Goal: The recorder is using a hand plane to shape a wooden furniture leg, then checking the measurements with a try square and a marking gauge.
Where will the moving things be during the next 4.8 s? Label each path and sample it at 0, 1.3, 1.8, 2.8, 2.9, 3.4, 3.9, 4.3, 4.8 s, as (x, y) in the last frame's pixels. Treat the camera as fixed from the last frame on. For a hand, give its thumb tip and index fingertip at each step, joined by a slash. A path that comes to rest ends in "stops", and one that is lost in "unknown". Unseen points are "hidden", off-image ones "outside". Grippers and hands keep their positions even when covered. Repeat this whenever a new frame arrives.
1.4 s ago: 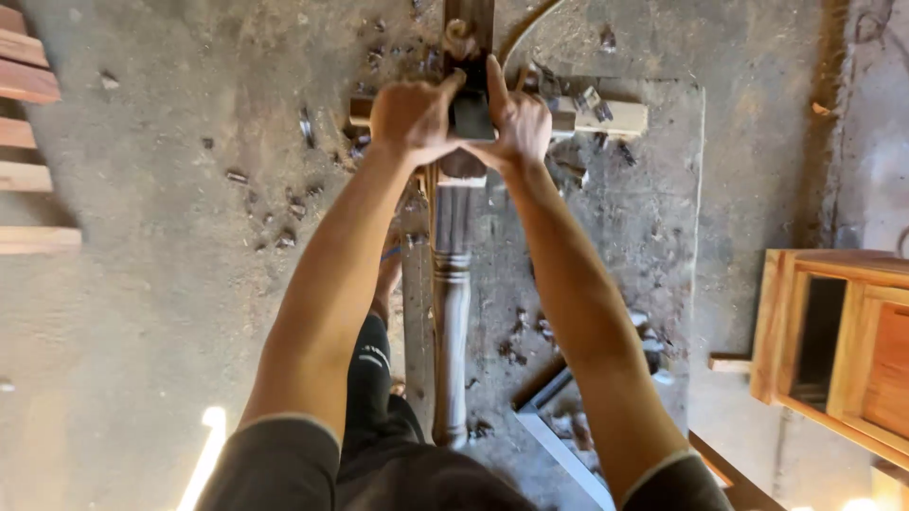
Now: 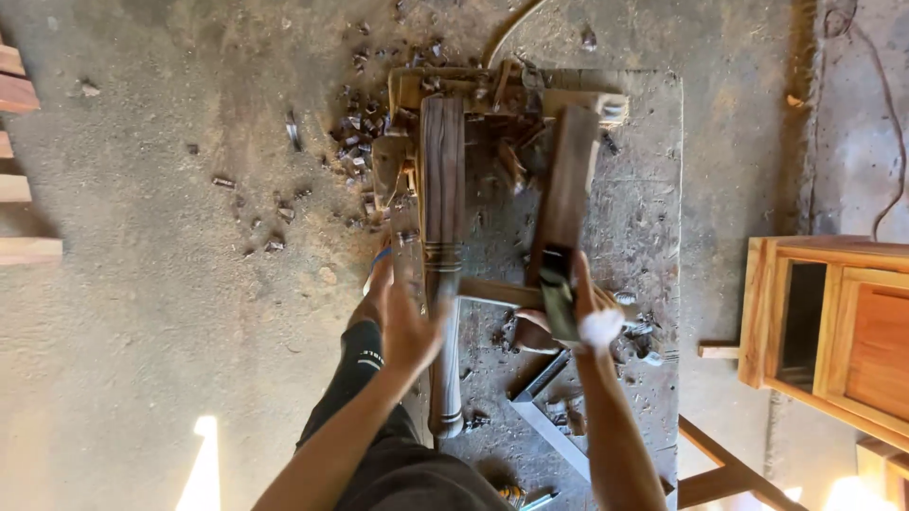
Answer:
wooden hand plane with crossbar handle: (560, 227) (615, 258) (611, 254) (602, 232) (603, 232) (583, 225) (568, 461) (575, 442) (569, 424)
turned wooden furniture leg with streaked grain: (443, 263) (566, 324) (493, 297) (454, 254) (451, 255) (445, 273) (477, 313) (510, 385) (498, 418)
left hand: (444, 287)/(405, 259) (527, 370)/(524, 311) (476, 340)/(456, 280) (457, 323)/(422, 269) (453, 338)/(415, 283) (443, 356)/(423, 320) (445, 347)/(411, 314) (460, 356)/(427, 329) (455, 363)/(424, 342)
right hand: (516, 309)/(582, 249) (558, 320)/(628, 277) (552, 320)/(622, 275) (547, 308)/(612, 261) (547, 310)/(612, 262) (592, 319)/(605, 257) (570, 422)/(579, 362) (554, 429)/(548, 372) (423, 465)/(417, 430)

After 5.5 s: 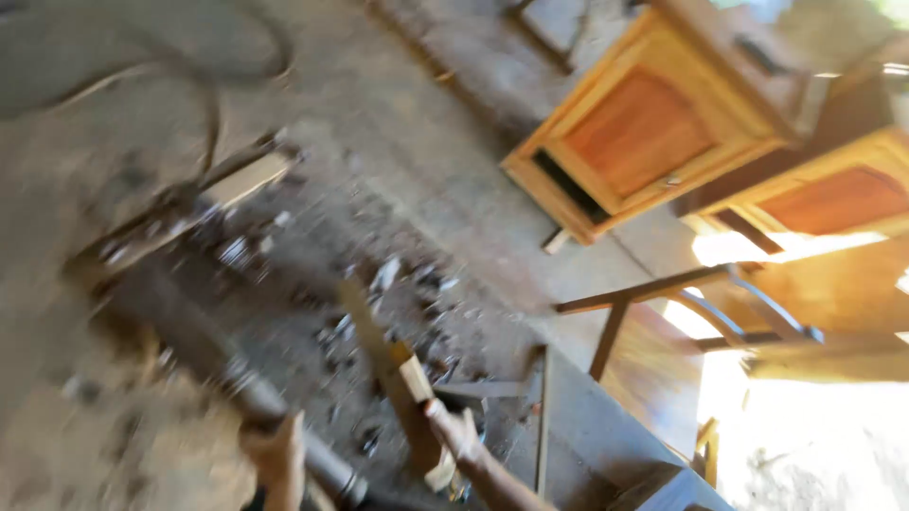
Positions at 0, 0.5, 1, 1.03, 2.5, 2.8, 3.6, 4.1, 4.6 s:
wooden hand plane with crossbar handle: (398, 380) (292, 310) (183, 253) (200, 270) (251, 302) (190, 234) (323, 186) (399, 253) (399, 253)
turned wooden furniture leg with streaked grain: (239, 380) (192, 354) (101, 369) (101, 369) (101, 369) (101, 369) (101, 369) (187, 256) (23, 380)
metal try square with black handle: (476, 389) (476, 389) (476, 389) (476, 389) (476, 389) (476, 389) (476, 389) (476, 389) (458, 395)
left hand: (301, 403)/(268, 408) (261, 383)/(222, 393) (233, 333)/(158, 293) (248, 344)/(182, 306) (261, 349)/(222, 310) (236, 293)/(182, 259) (11, 245)/outside (222, 298)/(250, 276) (157, 373)/(172, 358)
right hand: (429, 408)/(429, 418) (279, 397)/(282, 333) (228, 315)/(189, 260) (245, 317)/(202, 272) (275, 324)/(242, 279) (228, 282)/(191, 224) (278, 243)/(293, 190) (378, 325)/(404, 306) (387, 406)/(404, 396)

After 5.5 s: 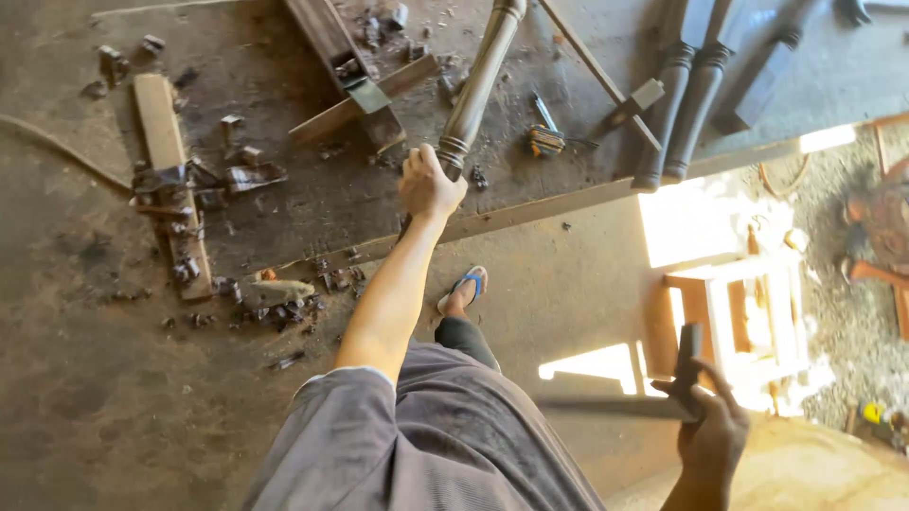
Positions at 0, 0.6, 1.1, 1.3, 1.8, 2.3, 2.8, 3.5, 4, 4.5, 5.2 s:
turned wooden furniture leg with streaked grain: (454, 148) (457, 163) (450, 164) (447, 175) (471, 209) (474, 189) (496, 187) (499, 191) (501, 193) (502, 199) (508, 206)
metal try square with black handle: (636, 407) (650, 390) (632, 419) (623, 422) (636, 355) (680, 185) (457, 137) (445, 142) (448, 141) (449, 145) (441, 194)
left hand: (456, 169)/(430, 154) (399, 250)/(401, 256) (395, 261)/(432, 281) (386, 276)/(425, 297) (457, 366)/(435, 286) (471, 345)/(441, 260) (518, 327)/(484, 242) (526, 313)/(482, 229) (529, 316)/(487, 230) (528, 314)/(483, 229) (533, 317)/(506, 244)
right hand: (699, 389)/(699, 358) (688, 373)/(670, 373) (672, 418)/(672, 421) (670, 424)/(672, 426) (666, 379)/(666, 380) (708, 284)/(714, 275) (528, 194)/(526, 183) (525, 192)/(520, 181) (526, 190)/(521, 181) (528, 200)/(522, 193) (539, 256)/(533, 243)

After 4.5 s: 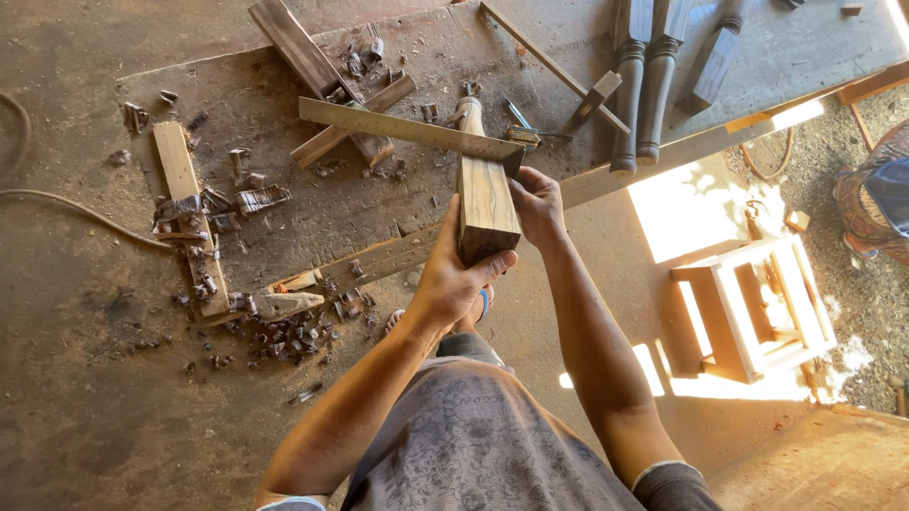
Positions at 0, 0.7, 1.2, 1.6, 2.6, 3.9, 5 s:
wooden hand plane with crossbar handle: (322, 81) (322, 81) (322, 81) (322, 81) (322, 81) (248, 221) (269, 241)
turned wooden furniture leg with streaked grain: (479, 168) (482, 167) (478, 173) (478, 176) (371, 206) (341, 222) (341, 222)
metal try square with black handle: (429, 135) (423, 165) (419, 192) (416, 195) (493, 80) (407, 66) (407, 66)
left hand: (511, 254)/(464, 192) (515, 255)/(484, 196) (511, 258)/(488, 214) (509, 260)/(487, 221) (400, 191)/(391, 160) (265, 240)/(239, 222) (358, 210)/(313, 241)
right hand: (507, 177)/(502, 173) (521, 217)/(514, 207) (524, 247)/(518, 237) (521, 250)/(516, 239) (511, 106)/(516, 98) (324, 211)/(246, 185) (327, 215)/(280, 217)

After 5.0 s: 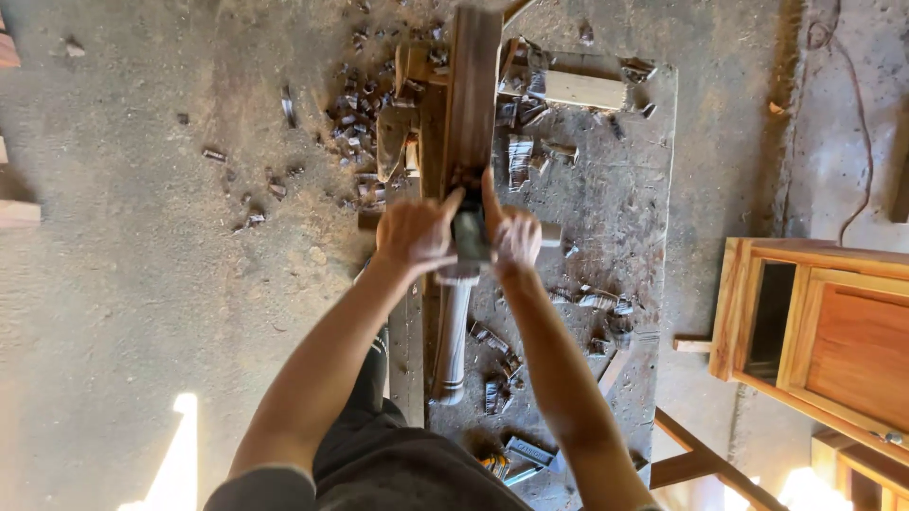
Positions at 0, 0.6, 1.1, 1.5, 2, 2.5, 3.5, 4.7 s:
wooden hand plane with crossbar handle: (469, 149) (478, 91) (482, 69) (481, 69) (471, 161) (481, 93) (624, 211) (624, 211)
turned wooden furniture leg with streaked grain: (454, 301) (454, 301) (454, 301) (454, 301) (454, 301) (454, 301) (417, 230) (445, 400)
metal try square with black handle: (611, 375) (611, 375) (611, 375) (611, 375) (611, 375) (607, 390) (601, 415) (501, 460)
left hand: (473, 266)/(453, 200) (484, 183)/(460, 139) (490, 181)/(465, 103) (502, 122)/(475, 28) (464, 269)/(468, 198) (500, 187)/(484, 108) (485, 118)/(516, 129) (327, 449)/(445, 379)
right hand: (478, 225)/(493, 174) (467, 178)/(502, 118) (458, 178)/(501, 99) (491, 102)/(529, 35) (473, 263)/(503, 186) (474, 169)/(511, 103) (594, 435)/(596, 463) (414, 496)/(425, 497)

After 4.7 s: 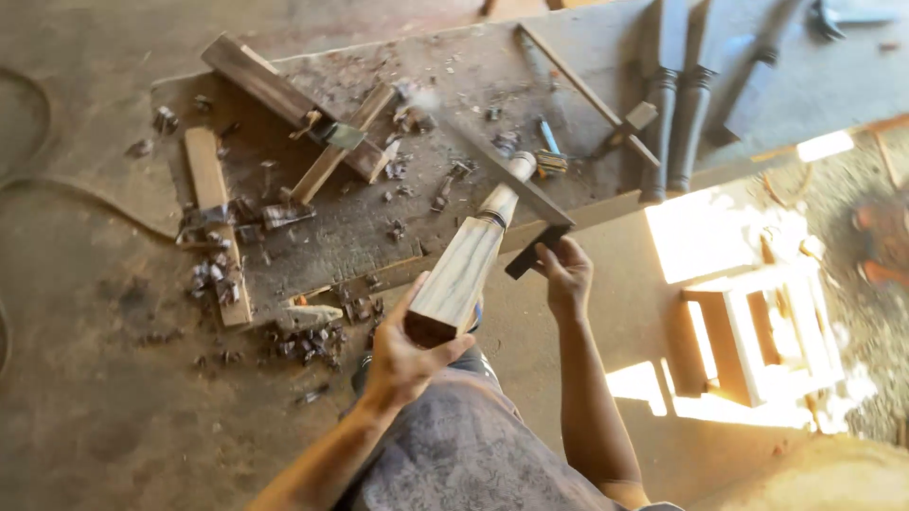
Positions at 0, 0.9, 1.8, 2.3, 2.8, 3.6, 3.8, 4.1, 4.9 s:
turned wooden furniture leg with streaked grain: (489, 224) (484, 260) (502, 283) (507, 279) (495, 272) (499, 275) (501, 262) (503, 255) (489, 236)
metal try square with black handle: (514, 179) (467, 189) (448, 239) (453, 237) (446, 233) (505, 210) (555, 248) (584, 309) (554, 356)
left hand: (466, 341)/(430, 270) (506, 338)/(463, 282) (525, 343)/(478, 293) (524, 337)/(478, 289) (521, 329)/(475, 285) (495, 351)/(464, 307) (462, 383)/(460, 347) (458, 381)/(462, 355) (429, 355)/(402, 329)
right hand: (543, 245)/(543, 236) (530, 258)/(528, 245) (533, 336)/(532, 318) (531, 334)/(530, 318) (530, 327)/(530, 311) (542, 290)/(543, 282) (565, 317)/(564, 314) (576, 366)/(576, 364) (556, 398)/(558, 393)

